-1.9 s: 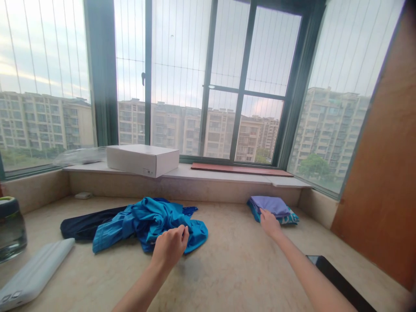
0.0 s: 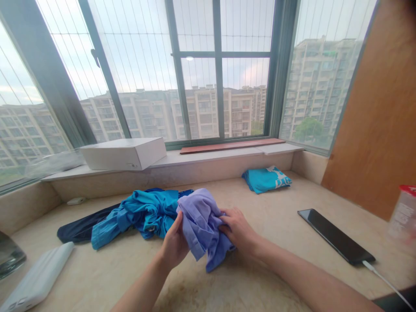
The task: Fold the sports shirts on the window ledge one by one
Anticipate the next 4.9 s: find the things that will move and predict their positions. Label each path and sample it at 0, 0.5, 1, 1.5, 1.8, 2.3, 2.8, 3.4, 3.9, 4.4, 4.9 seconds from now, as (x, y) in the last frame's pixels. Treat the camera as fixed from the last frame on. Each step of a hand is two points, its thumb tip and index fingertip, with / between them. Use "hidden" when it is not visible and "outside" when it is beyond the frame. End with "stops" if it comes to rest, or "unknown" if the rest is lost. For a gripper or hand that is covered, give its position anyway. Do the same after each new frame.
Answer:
lavender sports shirt: (203, 225) (218, 211) (206, 225) (216, 239) (220, 241) (207, 217) (215, 222) (208, 215) (197, 212) (170, 202) (147, 193)
left hand: (182, 210)/(199, 208) (174, 205)/(184, 200) (181, 208)/(192, 205) (168, 206)/(168, 210) (171, 206)/(173, 206) (143, 206)/(154, 206) (174, 205)/(175, 201) (207, 236)/(206, 217) (191, 206)/(187, 203) unknown
right hand: (219, 226)/(214, 221) (254, 186)/(254, 192) (222, 251)/(212, 218) (248, 188)/(244, 190) (228, 224)/(224, 217) (258, 182)/(255, 187) (242, 210)/(241, 197) (223, 223)/(213, 210) (226, 223)/(217, 210) (251, 192)/(252, 186) (252, 189)/(255, 180)

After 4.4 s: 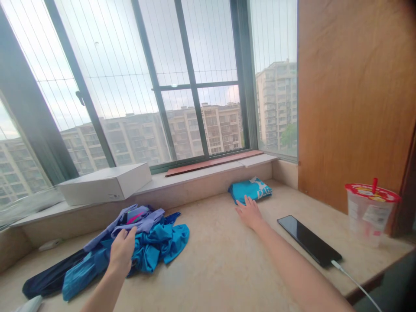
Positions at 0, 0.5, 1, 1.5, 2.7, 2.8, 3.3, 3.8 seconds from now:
lavender sports shirt: (157, 231) (131, 224) stops
turquoise shirt with white print and green logo: (251, 190) (251, 190) (248, 190) (234, 200) (211, 251) (201, 256) (182, 259) (203, 269)
right hand: (236, 208)/(237, 201) (238, 204)/(240, 195) (241, 199)/(240, 193) (234, 214)/(230, 212) (246, 199)/(243, 194) (229, 218)/(226, 211) (215, 227)/(224, 238) (221, 223)/(220, 218)

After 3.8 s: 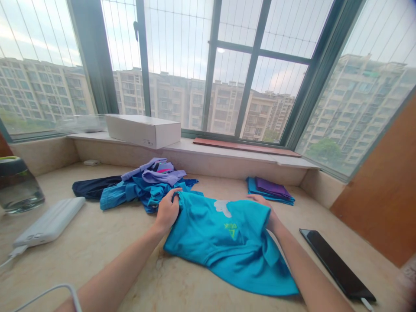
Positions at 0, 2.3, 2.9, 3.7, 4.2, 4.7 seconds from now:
turquoise shirt with white print and green logo: (226, 238) (194, 221) (219, 218) (171, 189) (156, 180) (152, 181)
right hand: (243, 204)/(241, 199) (207, 254)/(215, 202) (228, 223)/(226, 202) (228, 214)/(224, 196) (243, 204)/(241, 193) (257, 190)/(258, 188)

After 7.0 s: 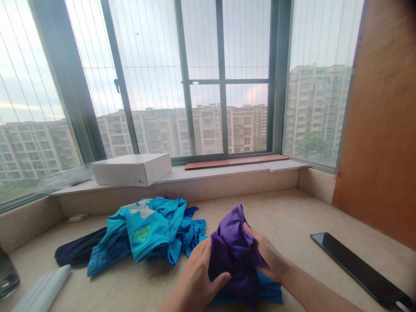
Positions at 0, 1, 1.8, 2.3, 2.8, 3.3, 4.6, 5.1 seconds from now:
dark purple shirt with pink print: (235, 251) (234, 238) (226, 244) (223, 253) (214, 240) (223, 268) (229, 244) (168, 200)
left hand: (225, 276)/(219, 239) (196, 235)/(198, 235) (196, 233)/(198, 234) (219, 262)/(218, 237) (193, 231)/(196, 230) (193, 234)/(186, 217) (220, 280)/(216, 234) (154, 197)/(151, 192)
right hand: (241, 225)/(231, 233) (262, 208)/(252, 210) (249, 224)/(242, 217) (236, 257)/(232, 226) (249, 224)/(242, 219) (241, 250)/(235, 234) (228, 268)/(213, 258) (244, 283)/(230, 253)

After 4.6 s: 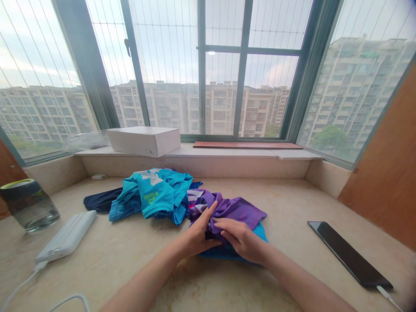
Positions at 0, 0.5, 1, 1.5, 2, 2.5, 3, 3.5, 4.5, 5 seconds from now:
dark purple shirt with pink print: (228, 214) (175, 169) (144, 168) stops
blue sports shirt with white logo: (234, 245) (234, 245) (232, 239) (242, 239) (230, 205) (215, 219) (213, 237) (164, 176) (158, 189) (158, 189)
left hand: (216, 240)/(217, 205) (162, 165)/(159, 161) (212, 205)/(214, 199) (221, 234)/(223, 209) (176, 191)/(184, 191) (164, 189)/(174, 188) (223, 232)/(219, 201) (160, 174)/(150, 155) (214, 213)/(211, 219) (217, 230)/(210, 241)
right hand: (224, 232)/(212, 223) (237, 246)/(227, 222) (236, 219)/(233, 225) (262, 191)/(258, 197) (304, 184)/(300, 184) (247, 221)/(244, 208) (233, 232)/(222, 229) (241, 219)/(231, 209) (240, 215)/(233, 209) (238, 216)/(231, 215)

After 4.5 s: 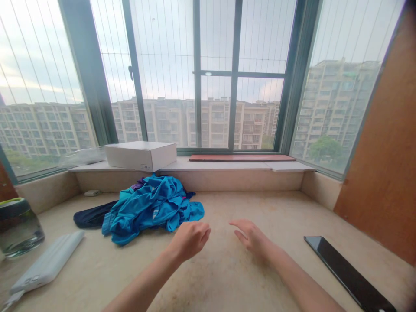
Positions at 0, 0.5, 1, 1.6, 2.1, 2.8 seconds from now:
left hand: (208, 231)/(205, 238) (210, 250)/(203, 263) (212, 255)/(205, 267) (213, 258)/(205, 270) (214, 260)/(205, 272) (211, 251)/(203, 263)
right hand: (236, 233)/(228, 225) (233, 233)/(226, 232) (233, 232)/(227, 232) (233, 234)/(226, 234) stops

